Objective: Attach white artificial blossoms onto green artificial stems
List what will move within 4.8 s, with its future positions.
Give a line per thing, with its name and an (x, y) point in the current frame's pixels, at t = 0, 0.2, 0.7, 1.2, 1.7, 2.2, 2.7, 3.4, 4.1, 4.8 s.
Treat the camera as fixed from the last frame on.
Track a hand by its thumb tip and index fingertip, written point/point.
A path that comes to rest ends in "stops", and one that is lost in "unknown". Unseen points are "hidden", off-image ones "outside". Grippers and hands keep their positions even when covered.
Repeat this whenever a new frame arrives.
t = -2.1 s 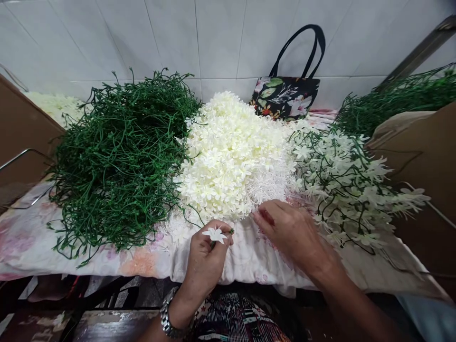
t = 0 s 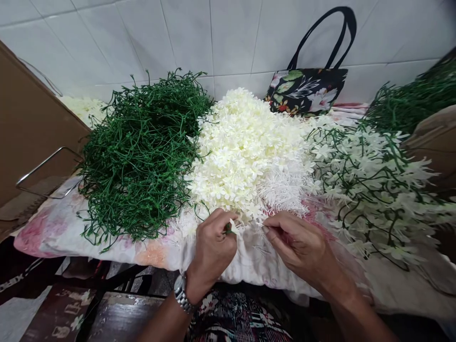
green forked stem with white blossom: (228, 228) (220, 230) (228, 249) (230, 256) (226, 256) (228, 259) (230, 254) (230, 255) (233, 251) (235, 251)
white artificial blossom: (236, 219) (239, 225) (245, 244) (243, 247) (243, 249) (254, 250) (257, 251) (246, 251) stops
thin white stamen: (260, 224) (252, 229) (249, 242) (249, 246) (250, 251) (260, 249) (263, 250) (251, 251) (249, 246) (251, 250)
left hand: (224, 231)/(241, 223) (233, 227)/(236, 230) (239, 240)/(248, 248) (238, 248)/(245, 260) (243, 249)/(248, 257) (237, 255)/(255, 255) (237, 254)/(246, 254) (241, 251)/(245, 266) stops
right hand: (271, 227)/(266, 232) (266, 230)/(259, 238) (259, 241)/(253, 252) (255, 245)/(251, 255) (251, 253)/(244, 249) (261, 248)/(260, 255) (265, 251)/(264, 258) (256, 252)/(250, 259) (250, 248)/(250, 256) (252, 251)/(250, 259)

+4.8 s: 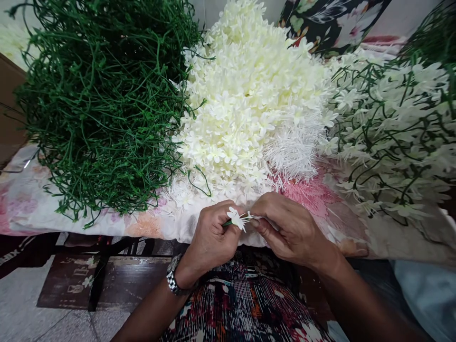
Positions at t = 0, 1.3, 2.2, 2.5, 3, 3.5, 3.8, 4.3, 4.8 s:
green forked stem with white blossom: (235, 219) (228, 214) (225, 225) (226, 225) (227, 225) (231, 227) (221, 213) stops
white artificial blossom: (249, 216) (248, 214) (250, 219) (250, 222) (250, 222) (247, 224) (244, 211) (242, 215) (238, 213)
left hand: (240, 217)/(243, 235) (238, 213)/(239, 229) (237, 217)/(247, 222) (239, 219)/(248, 225) (239, 219)/(246, 226) (236, 224)/(247, 234) (235, 213)/(238, 220) (238, 212)/(238, 221) (231, 212)/(236, 220)
right hand: (256, 219)/(253, 227) (249, 217)/(247, 221) (254, 222)/(248, 215) (256, 221)/(248, 220) (256, 219)/(246, 219) (251, 219)/(249, 227) (251, 217)/(246, 209) (248, 214)/(245, 222) (244, 214)/(240, 219)

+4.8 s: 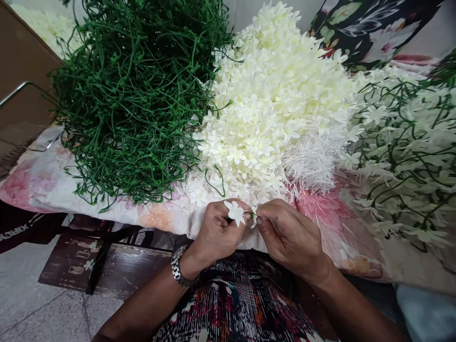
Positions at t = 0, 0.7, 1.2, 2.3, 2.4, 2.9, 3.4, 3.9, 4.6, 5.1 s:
green forked stem with white blossom: (239, 214) (239, 214) (240, 213) (243, 211) (244, 210) (234, 211) (222, 207) (224, 209) (239, 209) (236, 210)
white artificial blossom: (254, 216) (252, 217) (261, 218) (262, 211) (262, 211) (259, 211) (251, 205) (256, 206) (256, 208) (250, 202)
left hand: (247, 214)/(252, 222) (246, 218)/(249, 231) (251, 216)/(244, 233) (252, 213)/(244, 233) (253, 213)/(251, 229) (253, 212)/(249, 222) (246, 202)/(239, 206) (250, 204)/(247, 208) (248, 209)/(255, 215) (244, 210)/(246, 222)
right hand: (260, 217)/(257, 222) (258, 219)/(253, 222) (261, 232)/(262, 200) (267, 213)/(262, 218) (267, 213)/(262, 218) (269, 220)/(262, 216) (284, 218)/(271, 215) (289, 217)/(284, 207) (266, 207)/(260, 213) (257, 205)/(252, 212)

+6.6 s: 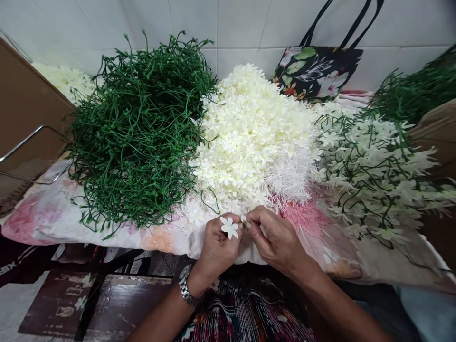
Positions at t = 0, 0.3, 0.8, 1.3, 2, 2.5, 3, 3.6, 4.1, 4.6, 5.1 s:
green forked stem with white blossom: (232, 226) (234, 228) (236, 232) (237, 231) (242, 228) outside outside hidden hidden hidden hidden
green forked stem: (211, 200) (211, 200) (211, 200) (211, 200) (211, 200) (211, 200) (211, 200) (211, 200) (210, 199) (187, 222) (238, 224)
white artificial blossom: (244, 219) (252, 227) (254, 233) (253, 229) (269, 222) hidden hidden hidden hidden hidden hidden
left hand: (241, 225)/(243, 233) (246, 228)/(239, 241) (249, 235)/(242, 247) (250, 231)/(244, 244) (256, 241)/(255, 225) (254, 234)/(255, 231) (235, 231)/(246, 234) (196, 206)/(203, 201) (209, 195)/(213, 207) (191, 227)/(196, 228) (236, 220)/(242, 223)
right hand: (251, 224)/(248, 230) (254, 245)/(245, 211) (262, 234)/(250, 233) (261, 231)/(253, 237) (278, 223)/(272, 230) outside outside/(429, 194) (266, 232)/(263, 237) (269, 238)/(265, 239) (283, 235)/(276, 234) (289, 233)/(281, 231)

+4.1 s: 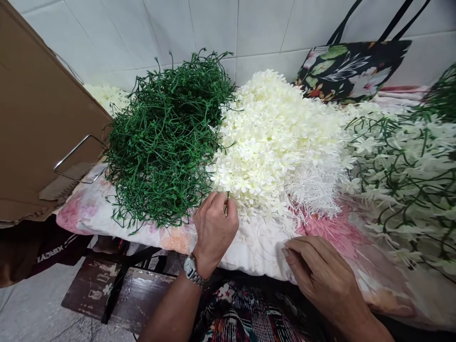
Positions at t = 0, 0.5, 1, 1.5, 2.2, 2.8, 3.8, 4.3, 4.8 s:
green forked stem: (227, 203) (204, 225) (255, 231) (277, 221) (261, 241) (258, 246) (259, 248) (262, 253) (267, 250)
white artificial blossom: hidden hidden hidden hidden (278, 235) (279, 245) (278, 245) (282, 249) (290, 245)
left hand: (226, 199)/(229, 211) (208, 230)/(213, 232) (253, 227)/(260, 231) (262, 220)/(279, 225) (273, 230)/(272, 234) (277, 245)/(274, 241) (279, 243)/(272, 248) (280, 247)/(274, 254) (271, 243)/(281, 250)
right hand: (289, 250)/(285, 251) (307, 249)/(298, 246) (314, 247)/(304, 244) (315, 249)/(307, 249) (294, 239)/(289, 245) (292, 248)/(286, 253) (287, 247)/(280, 249) (287, 250)/(284, 253) (297, 246)/(296, 251)

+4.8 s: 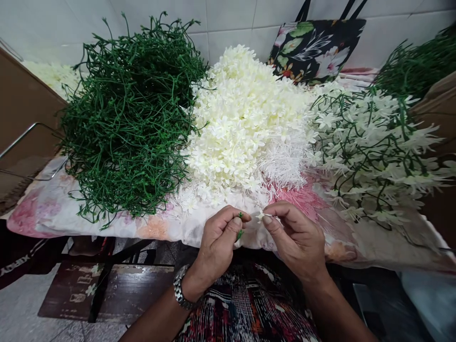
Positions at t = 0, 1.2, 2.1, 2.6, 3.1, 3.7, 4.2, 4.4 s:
white artificial blossom: (260, 217) (248, 219) (245, 219) (246, 219) (242, 215) (243, 215) (251, 224) (251, 224)
left hand: (243, 217)/(252, 222) (241, 223)/(239, 241) (241, 224)/(241, 240) (239, 224)/(239, 239) (239, 218)/(235, 236) (235, 217)/(242, 221) (244, 222)/(252, 227) (244, 222)/(252, 229)
right hand: (266, 217)/(264, 221) (257, 219)/(255, 225) (253, 220)/(249, 226) (252, 222)/(251, 225) (249, 217)/(246, 222) (258, 220)/(254, 208) (262, 225)/(259, 220) (259, 225)/(253, 225)

